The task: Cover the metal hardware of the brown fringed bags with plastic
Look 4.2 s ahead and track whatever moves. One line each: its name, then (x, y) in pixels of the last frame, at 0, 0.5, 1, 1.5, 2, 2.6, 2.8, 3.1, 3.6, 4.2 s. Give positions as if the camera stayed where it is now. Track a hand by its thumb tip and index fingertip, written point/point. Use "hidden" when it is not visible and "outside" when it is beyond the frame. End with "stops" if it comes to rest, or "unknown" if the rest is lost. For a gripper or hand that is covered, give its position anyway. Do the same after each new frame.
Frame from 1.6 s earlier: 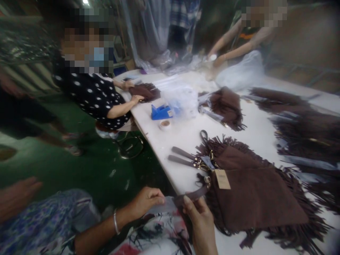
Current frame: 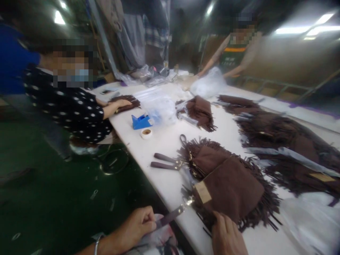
brown fringed bag with tag and wrist strap: (231, 193) (232, 198) stops
clear plastic sleeve: (152, 228) (147, 232) (155, 230) (172, 226) (174, 229) (170, 229) (172, 229) (175, 226) (177, 224) (173, 225)
left hand: (159, 223)/(154, 225) (155, 224)/(149, 226) (166, 217)/(161, 220) (184, 209)/(180, 210) (187, 211)/(184, 211) (183, 209)/(180, 210) (183, 209)/(181, 210) (190, 205)/(185, 206) (195, 202)/(191, 207) (188, 213)/(184, 208)
right hand: (217, 222)/(212, 212) (188, 226)/(189, 213) (188, 218)/(183, 211) (193, 223)/(187, 214) (194, 222)/(191, 223) (198, 218)/(196, 210) (200, 217)/(195, 210) (201, 216)/(195, 210) (201, 213)/(195, 213) (198, 226)/(194, 215)

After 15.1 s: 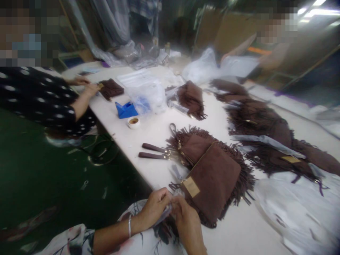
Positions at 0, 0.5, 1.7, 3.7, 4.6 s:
brown fringed bag with tag and wrist strap: (214, 181) (214, 182) (219, 185) (224, 190) (218, 187)
clear plastic sleeve: (165, 212) (167, 212) (153, 230) (157, 220) (152, 224)
left hand: (172, 195)/(168, 204) (173, 196)/(171, 203) (178, 210)/(179, 212) (184, 205)/(188, 213) (182, 209)/(182, 212)
right hand: (177, 205)/(171, 205) (179, 206)/(180, 205) (183, 212)/(177, 206) (191, 210)/(183, 208) (192, 224)/(185, 211)

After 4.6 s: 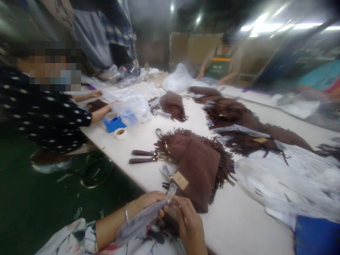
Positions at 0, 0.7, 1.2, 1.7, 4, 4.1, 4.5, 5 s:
brown fringed bag with tag and wrist strap: (199, 172) (197, 172) (195, 172) (197, 173) (127, 141) (130, 144) (131, 141) (132, 138)
clear plastic sleeve: (144, 218) (146, 215) (153, 218) (153, 218) hidden hidden hidden hidden
stack of brown fringed bags: (181, 147) (181, 147) (181, 147) (181, 147) (181, 147) (181, 147) (196, 151) (201, 175)
left hand: (171, 200)/(172, 203) (168, 200)/(168, 201) (169, 203)/(170, 205) (169, 206)/(167, 208) (131, 127)/(131, 123) (134, 129)/(134, 123) (136, 145)/(144, 136) (133, 142)/(141, 135)
right hand: (180, 210)/(173, 200) (172, 200)/(168, 200) (177, 196)/(176, 187) (199, 200)/(210, 195) unknown

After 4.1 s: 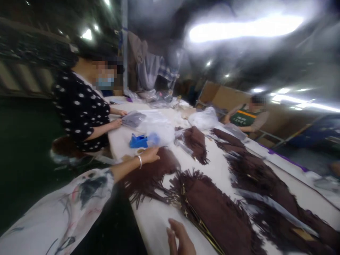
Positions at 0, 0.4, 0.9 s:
brown fringed bag with tag and wrist strap: (150, 172) (151, 167) (153, 164)
stack of brown fringed bags: (215, 211) (229, 220) outside
left hand: (160, 158)/(161, 150) (154, 174)/(165, 167) (152, 169)/(162, 164)

